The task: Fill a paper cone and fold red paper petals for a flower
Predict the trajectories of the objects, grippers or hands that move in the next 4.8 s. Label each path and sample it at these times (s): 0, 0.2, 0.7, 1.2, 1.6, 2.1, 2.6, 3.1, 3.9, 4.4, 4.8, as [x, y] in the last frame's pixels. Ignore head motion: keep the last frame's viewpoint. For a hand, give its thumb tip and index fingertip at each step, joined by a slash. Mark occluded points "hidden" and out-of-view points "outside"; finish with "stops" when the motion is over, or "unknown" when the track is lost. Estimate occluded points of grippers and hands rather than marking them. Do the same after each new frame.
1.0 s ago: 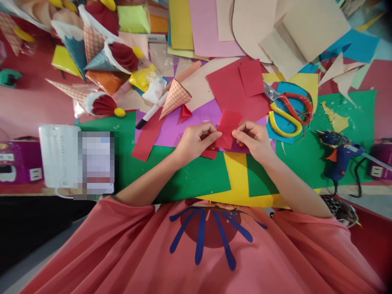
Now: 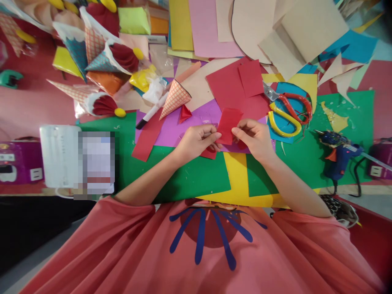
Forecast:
red creased origami paper: [228, 126] [229, 126] [229, 125] [229, 127] [229, 128] [228, 130] [227, 130] [228, 131] [224, 134] [224, 124] [224, 125]
left hand: [227, 134]/[217, 142] [225, 136]/[217, 135] [219, 134]/[225, 131] [223, 139]/[228, 117] [226, 143]/[229, 115] [227, 146]/[226, 111] [224, 150]/[224, 109] [225, 150]/[228, 112] [226, 143]/[227, 121] [214, 121]/[203, 126] [217, 122]/[203, 129]
right hand: [230, 129]/[236, 133] [231, 128]/[236, 133] [230, 128]/[236, 133] [230, 127]/[237, 133] [231, 129]/[237, 133] [235, 128]/[236, 135] [235, 131]/[236, 138] [234, 131]/[236, 138] [227, 141]/[229, 146] [237, 127]/[242, 136] [236, 126]/[240, 134]

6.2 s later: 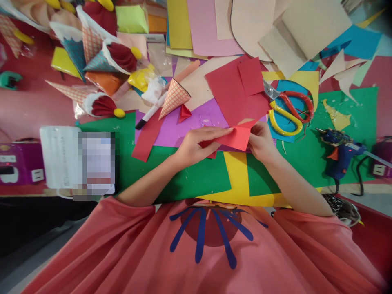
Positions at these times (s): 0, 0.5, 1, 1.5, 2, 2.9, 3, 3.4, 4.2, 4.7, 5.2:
red creased origami paper: [236, 137] [234, 138] [231, 144] [230, 144] [232, 141] [228, 138] [230, 136] [228, 134] [228, 131] stops
left hand: [221, 143]/[235, 130] [222, 139]/[227, 137] [221, 140]/[219, 143] [219, 143]/[217, 146] [226, 145]/[218, 147] [221, 137]/[222, 142] [219, 133]/[225, 134] [226, 139]/[226, 132] [220, 131]/[225, 127] [219, 132]/[226, 129] [221, 130]/[223, 128]
right hand: [234, 129]/[237, 134] [231, 131]/[235, 137] [226, 142]/[230, 145] [223, 144]/[227, 146] [224, 140]/[230, 141] [227, 131]/[226, 131] [228, 129]/[228, 129] [231, 129]/[230, 127] [229, 129]/[228, 122] [224, 130]/[227, 124] [223, 132]/[226, 125]

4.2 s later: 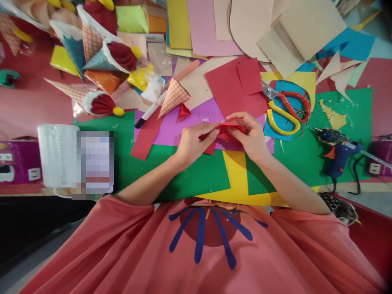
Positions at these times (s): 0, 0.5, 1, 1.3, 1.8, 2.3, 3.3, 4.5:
red creased origami paper: [227, 130] [226, 131] [225, 131] [222, 131] [228, 128] [230, 137] [229, 142] [226, 134]
left hand: [219, 130]/[224, 126] [218, 131]/[225, 128] [220, 129]/[222, 127] [221, 125]/[218, 124] [222, 134]/[222, 127] [218, 137]/[219, 129] [224, 139]/[218, 142] [222, 136]/[222, 128]
right hand: [228, 128]/[227, 121] [223, 129]/[226, 123] [222, 130]/[225, 124] [224, 128]/[224, 125] [227, 126]/[230, 123] [228, 130]/[232, 127] [225, 137]/[226, 135] [228, 129]/[232, 126]

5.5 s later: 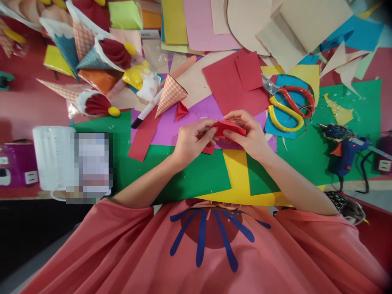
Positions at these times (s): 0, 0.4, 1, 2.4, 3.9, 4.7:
left hand: [220, 128]/[219, 127] [219, 127]/[220, 125] [219, 131]/[221, 125] [211, 126]/[221, 122] [221, 135]/[220, 136] [220, 132]/[219, 133]
right hand: [222, 132]/[225, 121] [220, 136]/[225, 121] [224, 135]/[225, 122] [244, 114]/[231, 111] [228, 134]/[227, 135] [232, 126]/[231, 128]

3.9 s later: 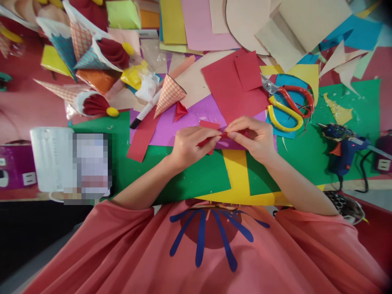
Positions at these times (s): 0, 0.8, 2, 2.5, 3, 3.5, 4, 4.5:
red creased origami paper: [220, 131] [225, 131] [224, 128] [223, 128] [227, 128] [229, 129] [227, 138] [228, 140]
left hand: [220, 136]/[219, 136] [219, 132]/[218, 133] [213, 128]/[216, 131] [219, 134]/[219, 127] [216, 132]/[217, 131] [216, 132]/[218, 132] [216, 133]/[218, 131] [226, 149]/[225, 137]
right hand: [227, 134]/[226, 135] [231, 126]/[230, 129] [233, 126]/[234, 125] [229, 131]/[226, 131] [236, 129]/[241, 103] [236, 129]/[234, 105] [231, 128]/[230, 112] [237, 118]/[233, 116]

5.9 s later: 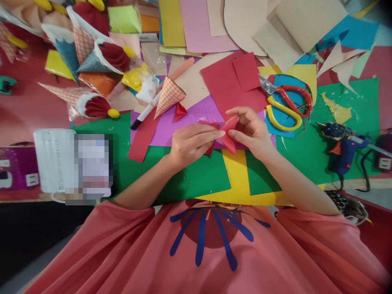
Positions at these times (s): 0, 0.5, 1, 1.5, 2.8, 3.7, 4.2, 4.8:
left hand: [216, 137]/[223, 135] [219, 144]/[226, 144] [217, 139]/[223, 139] [217, 134]/[221, 131] [211, 133]/[215, 133] [215, 135]/[212, 130] [219, 131]/[216, 135] [220, 132]/[215, 139]
right hand: [226, 132]/[225, 114] [225, 135]/[227, 134] [244, 117]/[229, 116] [226, 138]/[222, 134] [230, 136]/[225, 129] [229, 135]/[229, 135] [225, 133]/[233, 118] [223, 133]/[230, 114]

